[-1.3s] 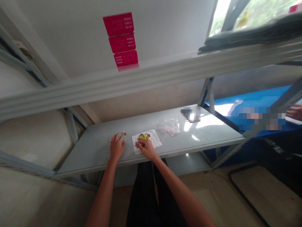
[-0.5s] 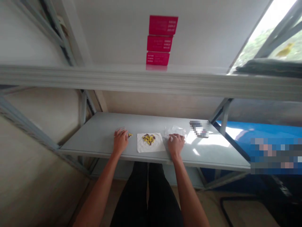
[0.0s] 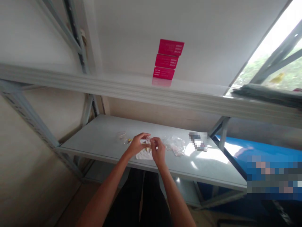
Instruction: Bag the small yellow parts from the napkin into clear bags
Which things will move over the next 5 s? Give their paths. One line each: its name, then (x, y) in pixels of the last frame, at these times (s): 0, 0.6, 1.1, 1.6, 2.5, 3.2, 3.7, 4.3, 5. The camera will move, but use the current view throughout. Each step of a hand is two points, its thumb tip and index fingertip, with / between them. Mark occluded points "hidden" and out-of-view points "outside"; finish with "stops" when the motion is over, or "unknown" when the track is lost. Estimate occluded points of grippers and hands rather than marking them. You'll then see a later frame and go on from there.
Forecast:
small clear zip bag: (148, 144) (135, 150) (139, 152) (138, 153) (138, 152) (141, 154) (136, 150) (139, 151) (136, 148)
left hand: (148, 144)/(148, 137) (140, 146)/(140, 148) (141, 148)/(141, 152) (142, 150)/(143, 150) (141, 148)/(140, 149) (143, 153)/(142, 150) (138, 144)/(137, 148) (141, 147)/(140, 150) (138, 144)/(137, 148)
right hand: (155, 141)/(153, 141) (151, 152)/(148, 152) (151, 151)/(148, 151) (144, 150)/(141, 152) (149, 150)/(146, 149) (145, 153)/(142, 151) (148, 150)/(144, 147) (147, 149)/(144, 148) (150, 148)/(147, 147)

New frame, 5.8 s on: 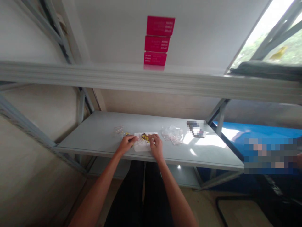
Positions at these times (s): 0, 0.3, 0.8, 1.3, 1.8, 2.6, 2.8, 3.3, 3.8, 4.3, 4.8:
small clear zip bag: (135, 143) (135, 142) (138, 144) (134, 141) (135, 143) (139, 144) (140, 146) (138, 150) (138, 150) (138, 149) (137, 147)
right hand: (149, 137)/(146, 138) (149, 140)/(148, 139) (144, 139)/(143, 140) (151, 138)/(150, 137) (151, 139)/(149, 138) (145, 140)/(146, 132) (143, 140)/(143, 136) (141, 142)/(141, 144) stops

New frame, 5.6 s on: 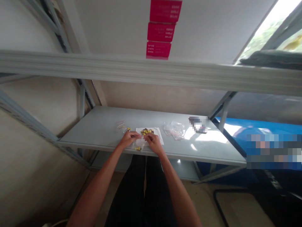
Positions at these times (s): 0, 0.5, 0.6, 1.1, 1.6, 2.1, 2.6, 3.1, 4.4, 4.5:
small clear zip bag: (140, 144) (140, 144) (140, 145) (122, 132) (121, 128) stops
small clear zip bag: hidden hidden hidden hidden (168, 129) (139, 137) (135, 135) (136, 137) stops
left hand: (141, 136)/(141, 138) (141, 137)/(141, 138) (141, 137)/(140, 139) (119, 128)/(113, 124) (130, 132)/(134, 129) (138, 132)/(137, 131) stops
right hand: (145, 137)/(144, 140) (144, 137)/(143, 141) (144, 137)/(144, 141) (153, 131)/(151, 136) (168, 130)/(165, 128) (145, 131)/(142, 131) (147, 134)/(144, 131) (146, 134)/(142, 133) (142, 134)/(140, 137) (140, 135)/(138, 137)

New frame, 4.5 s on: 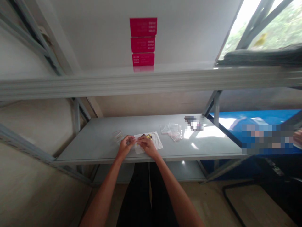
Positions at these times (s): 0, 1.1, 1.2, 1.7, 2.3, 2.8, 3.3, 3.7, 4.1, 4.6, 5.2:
right hand: (138, 142)/(136, 144) (142, 139)/(140, 140) (140, 140)/(139, 141) (147, 142)/(144, 137) (143, 140)/(142, 138) (150, 140)/(147, 137) (151, 142)/(149, 139) (151, 141)/(148, 140) (142, 141)/(141, 142) (154, 141)/(151, 137) (149, 140)/(147, 140)

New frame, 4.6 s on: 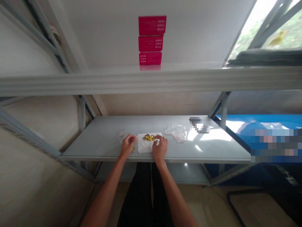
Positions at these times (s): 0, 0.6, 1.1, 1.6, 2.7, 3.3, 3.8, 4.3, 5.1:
small clear zip bag: (134, 144) (135, 145) (138, 145) (134, 143) (136, 144) (142, 148) stops
left hand: (137, 137)/(136, 140) (138, 138)/(139, 141) (139, 139)/(139, 141) (136, 137)/(137, 141) (138, 138)/(137, 139) (140, 141)/(140, 141) stops
right hand: (157, 141)/(155, 137) (153, 140)/(150, 140) (149, 139)/(146, 139) (156, 137)/(153, 135) (142, 142)/(142, 134) (145, 140)/(144, 141) (143, 142)/(143, 146) (143, 142)/(142, 145) (143, 141)/(143, 143)

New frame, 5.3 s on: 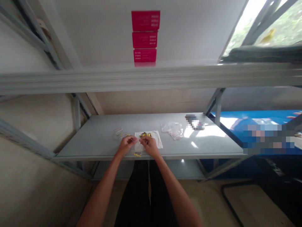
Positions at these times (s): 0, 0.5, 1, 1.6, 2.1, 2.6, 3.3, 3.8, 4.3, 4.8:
small clear zip bag: (138, 148) (138, 148) (137, 149) (138, 148) (125, 140) (113, 140) stops
small clear zip bag: hidden hidden hidden hidden hidden (154, 133) (136, 140) (137, 143) (139, 145) (136, 143)
left hand: (138, 140)/(137, 141) (138, 140)/(137, 141) (138, 141)/(137, 142) (136, 138)/(138, 141) (123, 135)/(123, 131) (138, 137)/(135, 129) (133, 136)/(130, 132) (138, 138)/(138, 135) (139, 139)/(139, 135) (137, 137)/(137, 133)
right hand: (140, 139)/(140, 142) (140, 140)/(140, 143) (140, 141)/(139, 143) (141, 139)/(141, 146) (154, 130)/(153, 134) (154, 130)/(151, 130) (152, 134)/(150, 134) (153, 135)/(150, 134) (141, 137)/(141, 138) (151, 133)/(148, 133)

